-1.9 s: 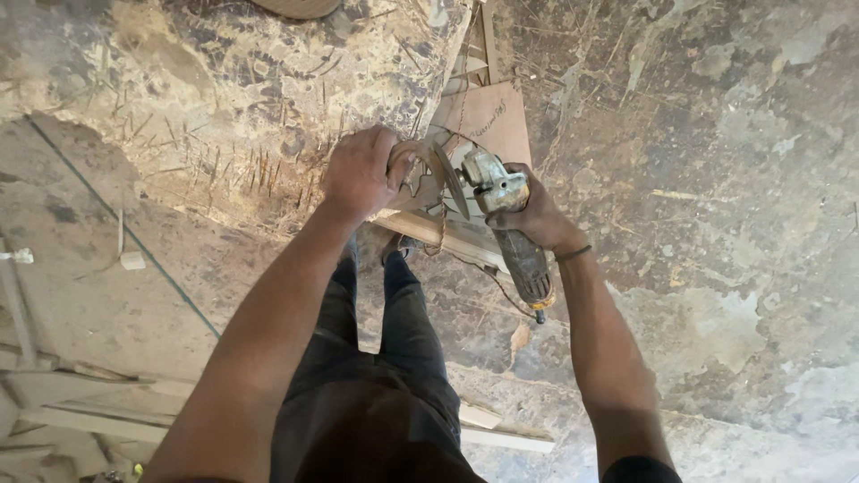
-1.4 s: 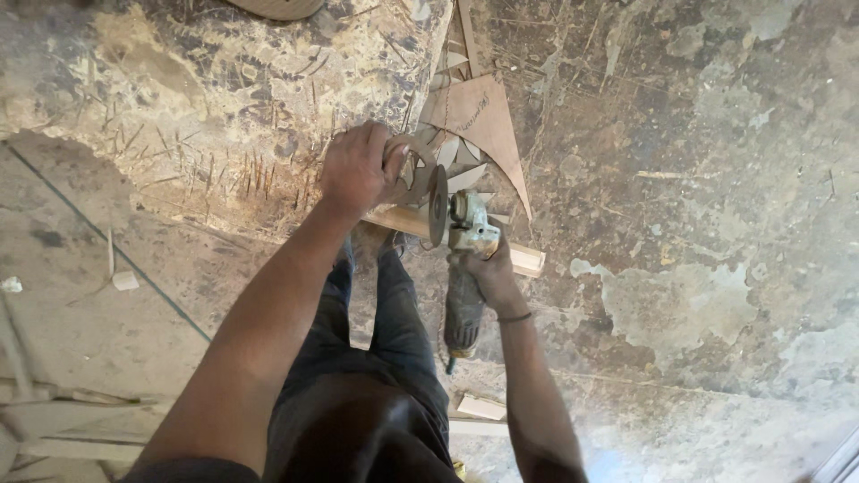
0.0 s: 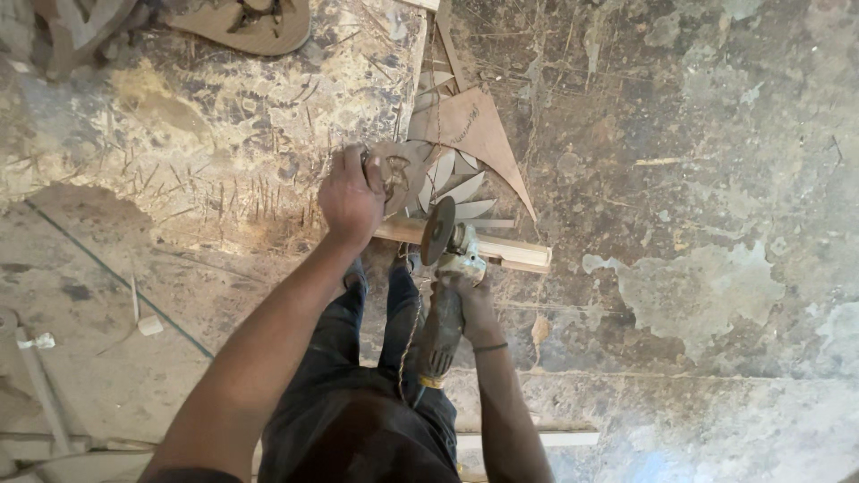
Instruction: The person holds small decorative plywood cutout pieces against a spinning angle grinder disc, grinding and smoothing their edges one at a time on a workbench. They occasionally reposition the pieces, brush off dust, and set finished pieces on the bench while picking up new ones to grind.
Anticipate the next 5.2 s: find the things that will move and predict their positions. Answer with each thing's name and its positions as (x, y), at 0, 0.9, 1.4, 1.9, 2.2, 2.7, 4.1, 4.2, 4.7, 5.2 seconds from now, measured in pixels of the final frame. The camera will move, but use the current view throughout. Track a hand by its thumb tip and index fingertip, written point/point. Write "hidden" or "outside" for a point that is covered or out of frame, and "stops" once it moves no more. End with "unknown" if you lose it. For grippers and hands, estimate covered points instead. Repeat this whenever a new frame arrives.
angle grinder: (450, 284) (482, 220) (462, 248) (439, 282) (463, 274) (465, 231) (445, 276) (447, 257) (435, 279) (432, 311)
left hand: (372, 158)/(360, 151) (391, 151)/(389, 130) (394, 153)/(387, 134) (384, 152)/(378, 132) (387, 140)/(370, 139) (396, 136)/(382, 135) (376, 127)/(368, 123) stops
right hand: (447, 280)/(448, 266) (467, 220)/(475, 179) (453, 244)/(465, 210) (433, 284)/(446, 255) (455, 274)/(464, 247) (457, 229)/(463, 199) (439, 272)/(448, 246) (439, 253)/(447, 229) (427, 274)/(442, 241) (424, 314)/(439, 273)

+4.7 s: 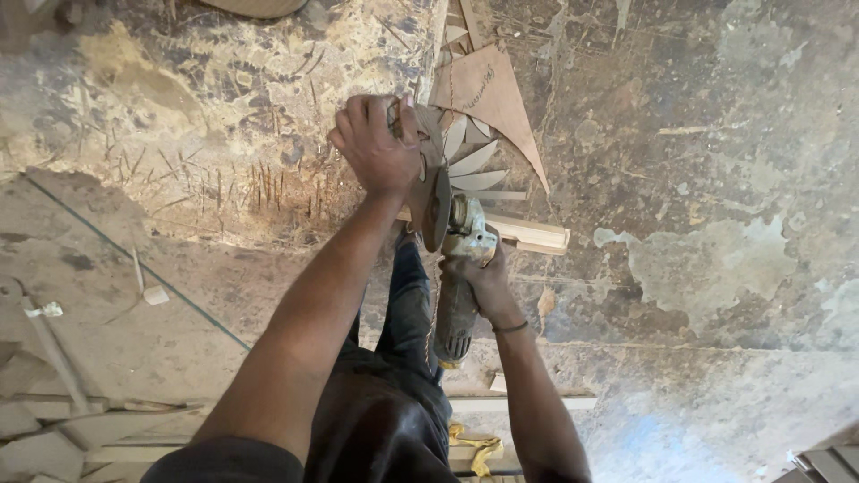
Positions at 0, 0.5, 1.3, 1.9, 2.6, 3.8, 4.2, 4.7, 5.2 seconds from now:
angle grinder: (462, 268) (457, 300) (448, 274) (461, 291) (450, 297) (466, 265) (454, 270) (461, 275) (467, 270)
carved wooden scroll cutout: (421, 150) (421, 148) (413, 149) (411, 142) (411, 136) (395, 121) (394, 124) (394, 126) (396, 135)
left hand: (405, 101)/(391, 103) (406, 98)/(392, 101) (398, 94)/(383, 96) (391, 94)/(377, 94) (389, 77)/(378, 81) (375, 77)/(348, 71) (373, 81)/(344, 74) (376, 82)/(348, 79) (369, 87)/(344, 86)
right hand: (453, 263)/(469, 227) (449, 304)/(465, 261) (439, 271)/(454, 230) (447, 292)/(462, 249) (437, 297)/(454, 256) (464, 257)/(470, 230) (451, 266)/(462, 235) (453, 271)/(464, 239) (459, 266)/(463, 248)

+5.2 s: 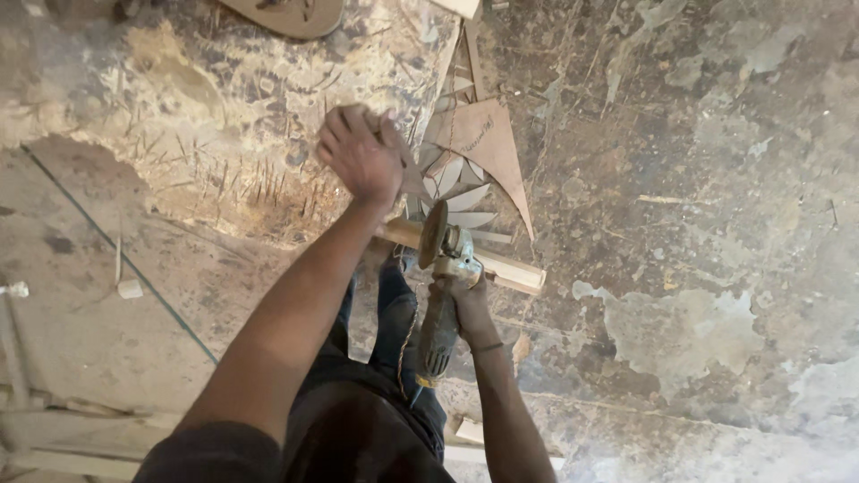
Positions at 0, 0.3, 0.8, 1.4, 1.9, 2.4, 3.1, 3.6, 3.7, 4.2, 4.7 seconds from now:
angle grinder: (447, 287) (485, 283) (455, 273) (435, 268) (438, 258) (426, 270) (425, 260) (439, 270) (438, 266) (442, 272) (508, 288)
carved wooden scroll cutout: (400, 156) (397, 176) (398, 183) (398, 185) (400, 182) (399, 184) (402, 184) (399, 185) (402, 185) (402, 184) (391, 186)
left hand: (383, 112)/(362, 108) (385, 160)/(370, 145) (392, 172)/(400, 158) (396, 170)/(400, 159) (396, 169)/(400, 159) (395, 170)/(398, 160) (397, 167)/(396, 158) (393, 168)/(396, 157) (396, 167)/(398, 155) (394, 167)/(394, 156) (380, 170)/(374, 151)
right hand: (440, 282)/(446, 266) (486, 277)/(489, 263) (454, 264)/(457, 250) (430, 259)/(441, 241) (434, 250)/(444, 236) (422, 265)/(441, 242) (421, 250)/(434, 233) (435, 265)/(453, 241) (436, 260)/(450, 241) (434, 266)/(451, 240) (508, 276)/(506, 266)

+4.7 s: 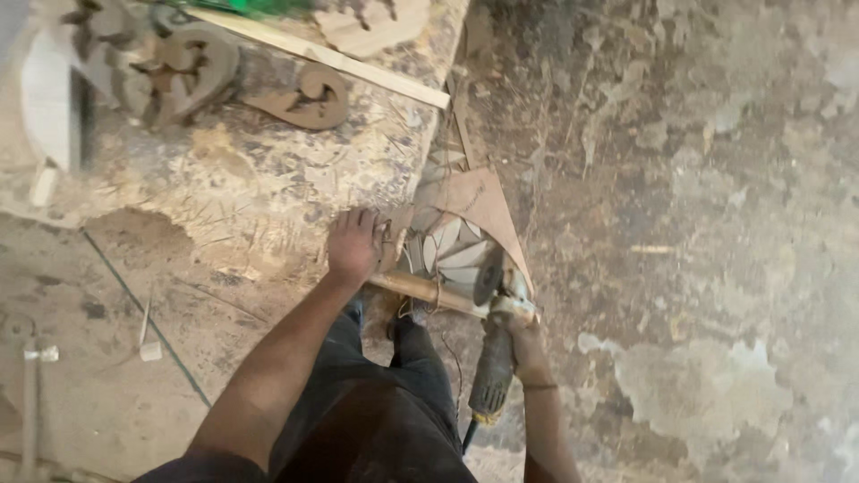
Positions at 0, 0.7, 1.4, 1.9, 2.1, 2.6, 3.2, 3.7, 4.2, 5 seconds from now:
angle grinder: (499, 329) (517, 370) (498, 384) (502, 388) (525, 370) (509, 313) (487, 280) (489, 263) (491, 265) (469, 310)
carved wooden scroll cutout: (388, 239) (291, 96) (299, 114) stops
carved wooden scroll cutout: (192, 74) (192, 74) (238, 107) (326, 227) (347, 221) (402, 218) (402, 225) stops
left hand: (379, 227)/(374, 212) (304, 119)/(289, 125) (250, 157)/(243, 131) (308, 233)/(289, 205) (342, 223)/(332, 200) (398, 211)/(389, 202) (396, 215)/(391, 211) stops
right hand: (498, 317)/(496, 309) (522, 368)/(524, 353) (507, 384)/(510, 365) (508, 381)/(517, 360) (532, 368)/(535, 346) (506, 313)/(507, 289) (477, 288)/(470, 250) (482, 272)/(466, 235) (481, 274)/(468, 236) (460, 309)/(465, 273)

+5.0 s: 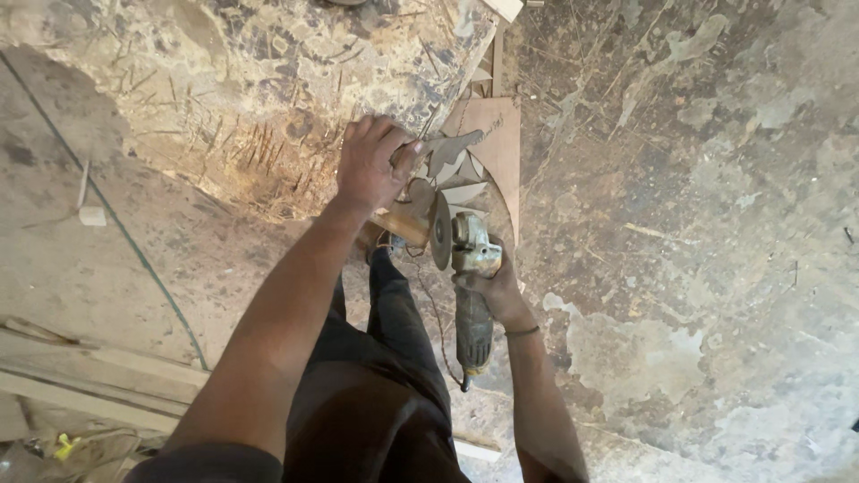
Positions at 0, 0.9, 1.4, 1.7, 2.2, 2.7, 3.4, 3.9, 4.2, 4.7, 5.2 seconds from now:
angle grinder: (471, 279) (458, 289) (455, 283) (426, 301) (469, 278) (443, 291) (409, 291) (378, 303) (415, 287) (396, 297) (408, 322)
carved wooden scroll cutout: (427, 164) (423, 167) (422, 168) (423, 167) (423, 165) (421, 168) (422, 172) (422, 171) (422, 169) (422, 169) (398, 168)
left hand: (417, 148)/(409, 145) (415, 148)/(405, 147) (414, 150)/(405, 147) (413, 152)/(406, 148) (412, 153)/(405, 148) (414, 152)/(405, 150) (416, 157)/(408, 146) (416, 154)/(407, 146) (414, 155)/(407, 147) (415, 153)/(407, 145) (391, 149)/(380, 145)
right hand: (462, 277)/(476, 235) (446, 284)/(464, 246) (444, 281)/(465, 242) (422, 293)/(445, 263) (456, 274)/(474, 230) (432, 287)/(458, 250) (406, 284)/(427, 262) (378, 299)/(388, 283) (412, 283)/(434, 259) (392, 291)/(418, 269) (407, 314)/(415, 297)

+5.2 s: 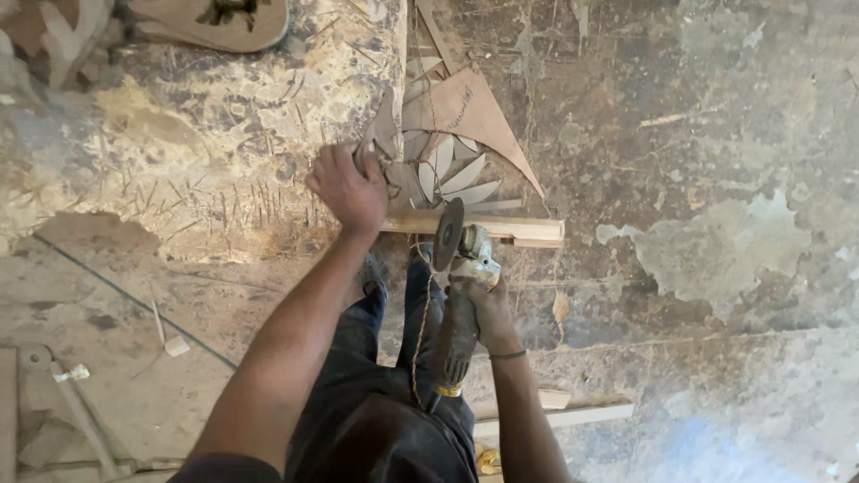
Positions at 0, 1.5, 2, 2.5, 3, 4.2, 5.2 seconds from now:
angle grinder: (464, 293) (460, 279) (469, 242) (453, 270) (457, 264) (502, 202) (466, 271)
left hand: (372, 145)/(361, 146) (379, 125)/(367, 129) (376, 130)/(363, 134) (377, 123)/(365, 129) (375, 128)/(363, 132) (353, 118)/(325, 100) (357, 119)/(329, 98)
right hand: (460, 285)/(460, 268) (454, 272)/(461, 238) (459, 236)/(466, 201) (446, 263)/(455, 238) (448, 260)/(459, 227) (488, 206)/(484, 167) (459, 267)/(462, 236)

